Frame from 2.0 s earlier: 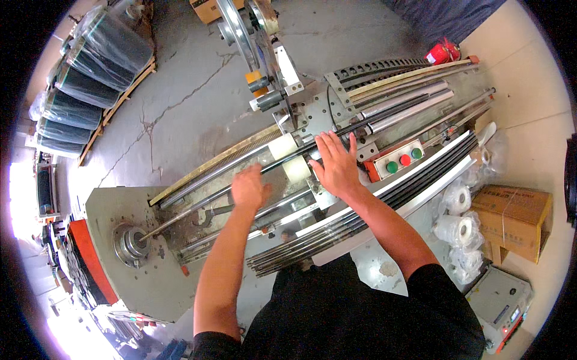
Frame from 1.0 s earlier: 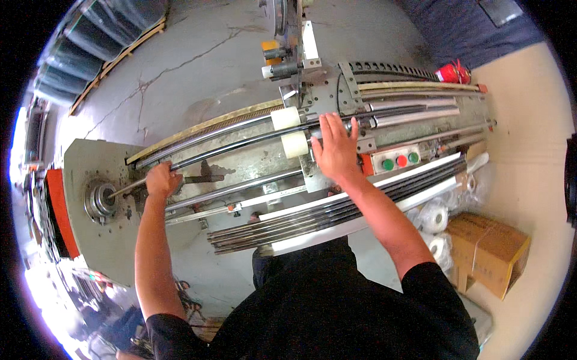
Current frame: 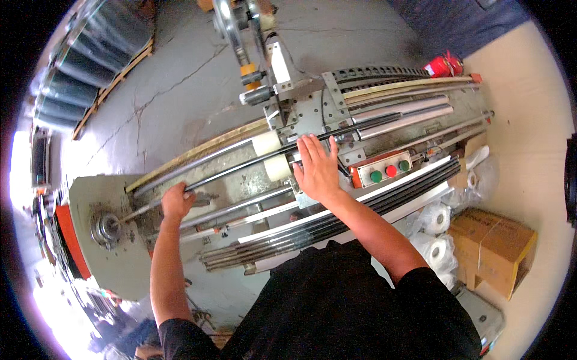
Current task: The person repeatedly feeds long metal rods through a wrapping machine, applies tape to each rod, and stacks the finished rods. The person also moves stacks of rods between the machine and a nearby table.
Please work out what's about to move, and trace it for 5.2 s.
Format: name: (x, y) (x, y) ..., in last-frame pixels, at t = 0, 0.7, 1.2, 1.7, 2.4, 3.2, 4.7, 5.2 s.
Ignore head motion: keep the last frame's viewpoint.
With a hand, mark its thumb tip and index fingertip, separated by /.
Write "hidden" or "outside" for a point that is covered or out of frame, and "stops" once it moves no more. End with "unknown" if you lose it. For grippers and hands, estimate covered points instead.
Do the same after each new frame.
long black rod with metal end: (252, 161) (260, 155) (262, 155) (252, 157) (220, 173) (220, 173) (217, 177) (211, 181)
left hand: (193, 197)/(185, 191) (235, 180)/(225, 168) (218, 185)/(211, 172) (187, 197)/(179, 194) (254, 176)/(246, 161) (169, 205)/(160, 198) (171, 204)/(166, 199) (188, 199)/(181, 193)
right hand: (296, 165)/(302, 140) (292, 164)/(299, 140) (293, 163)/(300, 139) (296, 162)/(303, 139) (303, 161)/(308, 139) (307, 158)/(313, 136) (307, 164)/(309, 140) (289, 124)/(296, 118)

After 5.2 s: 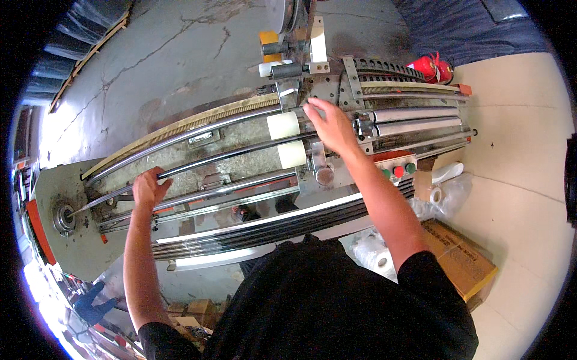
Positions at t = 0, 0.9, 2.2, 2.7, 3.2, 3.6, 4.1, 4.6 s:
long black rod with metal end: (198, 163) (184, 167) (195, 163) (192, 164) (193, 165) (191, 168) (185, 172) (180, 174)
small piece of tape: hidden hidden hidden hidden (335, 177) (302, 169) (289, 150) (290, 127)
left hand: (169, 182)/(162, 175) (274, 158)/(267, 142) (273, 159)/(270, 133) (275, 154)/(267, 124) (285, 135)/(278, 112) (287, 137)/(280, 124) (290, 141)/(285, 144) (282, 140)/(279, 140)
right hand: (305, 108)/(310, 103) (272, 106)/(283, 109) (339, 185)/(337, 180) (334, 170)/(324, 160) (336, 182)/(339, 174) (303, 171)/(312, 162) (290, 159)/(300, 152) (304, 123)/(298, 123)

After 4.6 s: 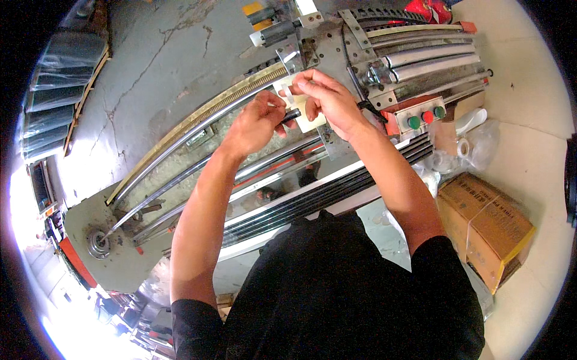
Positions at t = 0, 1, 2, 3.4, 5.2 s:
long black rod with metal end: (185, 174) (186, 173) (203, 156) (205, 171) hidden
left hand: (284, 110)/(282, 110) (283, 112)/(275, 110) (282, 112)/(275, 109) (135, 211)/(138, 208) (173, 256)/(175, 257)
right hand: (302, 84)/(296, 87) (308, 88)/(296, 88) (352, 134)/(355, 125) (287, 130)/(287, 135) (251, 235)/(248, 229)

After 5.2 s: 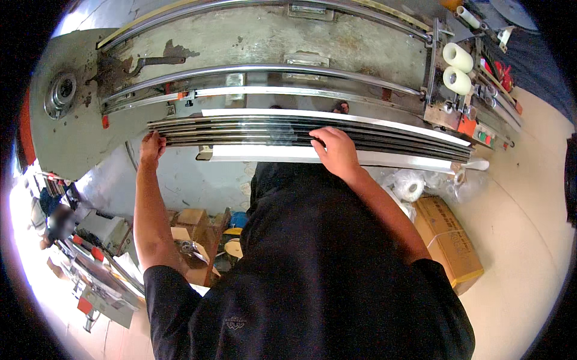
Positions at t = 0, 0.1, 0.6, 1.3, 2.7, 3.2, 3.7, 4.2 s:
long black rod with metal end: (302, 140) (302, 141) (296, 144) (454, 123) (461, 89) (461, 89) (471, 93) (471, 102)
clear wrapping tape strip: hidden hidden hidden hidden hidden hidden (434, 39) (419, 60)
left hand: (158, 129)/(160, 131) (161, 119)/(164, 125) (133, 141)/(138, 148) (220, 90)/(224, 87) (301, 20)/(301, 22) (316, 18)/(306, 13) (450, 39)/(438, 35) (422, 52)/(412, 53)
right hand: (315, 142)/(314, 133) (310, 139)/(310, 129) (289, 149)/(289, 140) (456, 129)/(456, 126) (472, 92)/(472, 86) (470, 93)/(473, 86) (471, 98)/(474, 89) (469, 106)/(474, 97)

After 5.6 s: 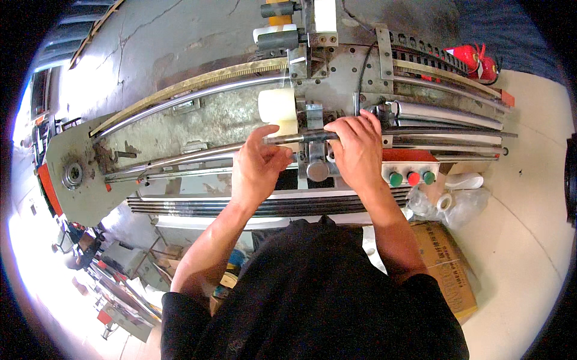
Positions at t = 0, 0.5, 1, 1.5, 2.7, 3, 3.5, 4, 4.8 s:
long black rod with metal end: (328, 135) (330, 130) (330, 130) (331, 128) (344, 115) (335, 112) (325, 114) (253, 119) (140, 143)
clear wrapping tape strip: (283, 108) (285, 95) (284, 93) (286, 91) hidden hidden hidden hidden hidden
left hand: (286, 152)/(278, 133) (279, 135)/(280, 115) (279, 145)/(277, 103) (273, 137)/(263, 104) (288, 149)/(282, 109) (289, 147)/(285, 106) (296, 150)/(290, 107) (255, 154)/(241, 112) (142, 165)/(127, 141)
right hand: (334, 140)/(332, 128) (333, 134)/(330, 123) (333, 131)/(331, 121) (323, 136)/(329, 123) (427, 190)/(457, 185) (418, 185)/(431, 169) (327, 206)/(321, 191) (256, 203)/(250, 192) (151, 211)/(145, 200)

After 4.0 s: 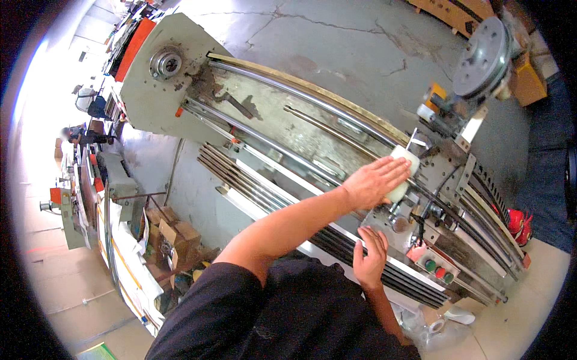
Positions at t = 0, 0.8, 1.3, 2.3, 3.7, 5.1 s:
long black rod with metal end: (410, 181) (291, 112) (252, 96) (270, 103) (256, 96) (230, 87)
left hand: (387, 204)/(409, 170) (262, 129)/(272, 97) (205, 100)/(211, 74) (198, 87)/(205, 69) (196, 83)/(200, 72) (189, 82)/(191, 74)
right hand: (359, 242)/(361, 230) (243, 176)/(248, 161) (226, 167)/(236, 145) (439, 189)/(449, 191) (407, 179)/(426, 174) (290, 124)/(305, 108)

